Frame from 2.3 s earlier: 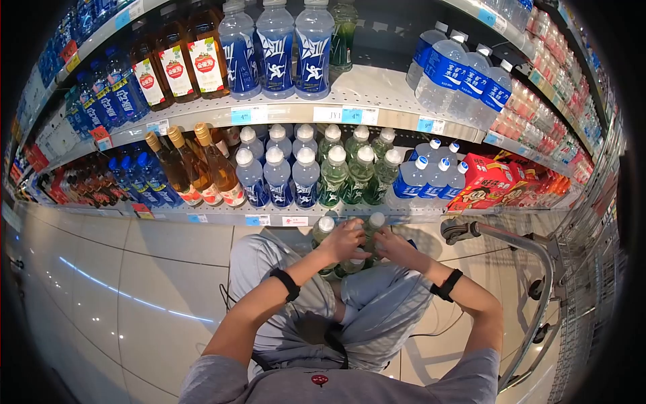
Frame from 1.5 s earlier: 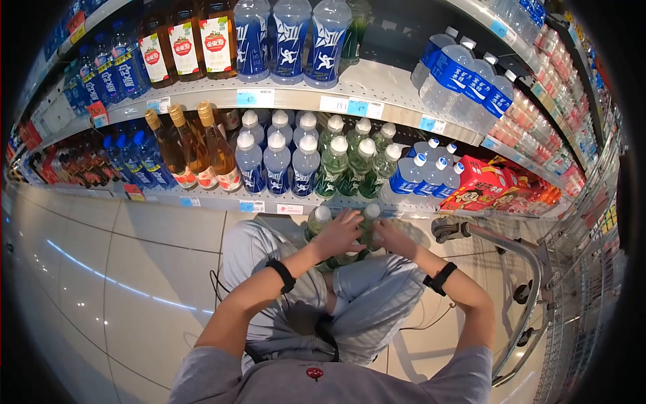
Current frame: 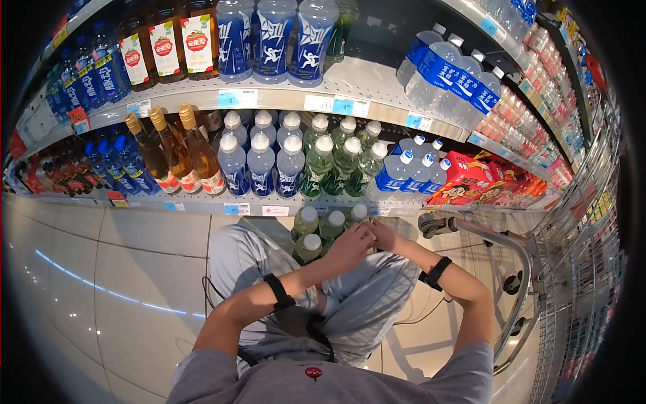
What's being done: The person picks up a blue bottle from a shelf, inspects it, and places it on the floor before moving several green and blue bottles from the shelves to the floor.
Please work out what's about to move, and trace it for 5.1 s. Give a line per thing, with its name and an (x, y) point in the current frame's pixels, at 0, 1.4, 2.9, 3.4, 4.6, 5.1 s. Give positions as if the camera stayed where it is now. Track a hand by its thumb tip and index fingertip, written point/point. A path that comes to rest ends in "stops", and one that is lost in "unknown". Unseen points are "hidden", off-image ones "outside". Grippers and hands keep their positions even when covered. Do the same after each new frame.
green sports drink bottle: (341, 29) (360, 8) (382, 214) (375, 213) (376, 220) (376, 220)
left hand: (365, 250)/(371, 244) (358, 239)/(370, 222) stops
right hand: (367, 247)/(363, 225) outside (385, 213)/(387, 200) (374, 219)/(374, 207) (472, 79)/(479, 72) (447, 35)/(459, 30)

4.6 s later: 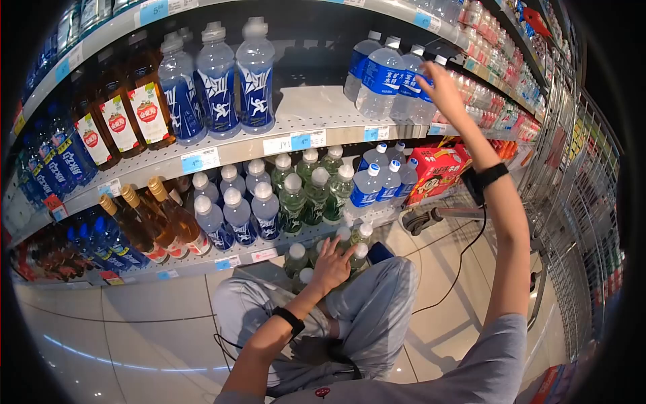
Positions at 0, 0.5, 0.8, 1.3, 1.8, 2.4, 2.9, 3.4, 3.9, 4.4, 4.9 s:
blue-label Pocari Sweat bottle: (380, 82) (380, 82) (381, 82) (396, 101) (435, 204) (401, 229) stops
right hand: (416, 78)/(422, 68) (383, 40)/(394, 31) (381, 46)/(391, 40) (426, 76)/(431, 78) (452, 182)/(455, 181) (408, 213)/(414, 208) (401, 217)/(408, 209) (409, 171)/(414, 168) (407, 69)/(416, 55) (402, 55)/(419, 45) (396, 52)/(410, 49)

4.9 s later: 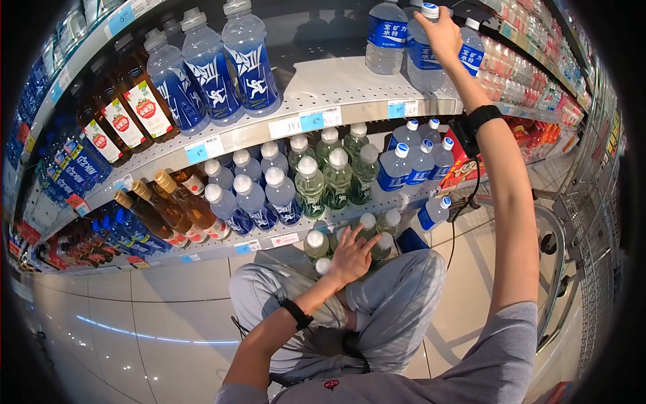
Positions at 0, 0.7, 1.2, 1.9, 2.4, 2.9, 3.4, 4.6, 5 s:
blue-label Pocari Sweat bottle: (427, 53) (502, 192) (463, 234) (449, 232) (442, 234) stops
blue-label Pocari Sweat bottle: (465, 58) (465, 58) (465, 58) (465, 58) (465, 58) (465, 58) (465, 58) (527, 188) (479, 253)
right hand: (416, 13)/(432, 10) (526, 161)/(525, 159) (470, 218)/(474, 213) (453, 221)/(457, 216) (445, 225)/(451, 220) (469, 191)/(479, 185) (462, 35)/(480, 29) (549, 162)/(548, 159) (486, 240)/(492, 235)

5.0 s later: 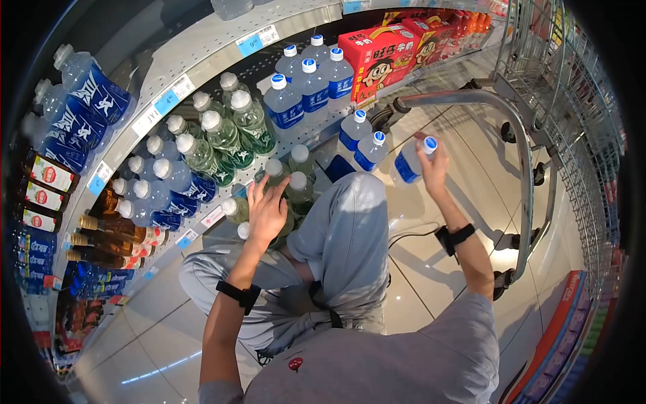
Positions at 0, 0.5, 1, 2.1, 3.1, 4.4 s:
blue-label Pocari Sweat bottle: (413, 161) (388, 171) stops
blue-label Pocari Sweat bottle: (232, 7) (232, 7) (232, 7) (232, 7) (221, 3) (408, 194)
right hand: (418, 143)/(423, 136) (390, 161)/(396, 154) (389, 157)/(398, 147) outside outside (414, 179)/(420, 176)

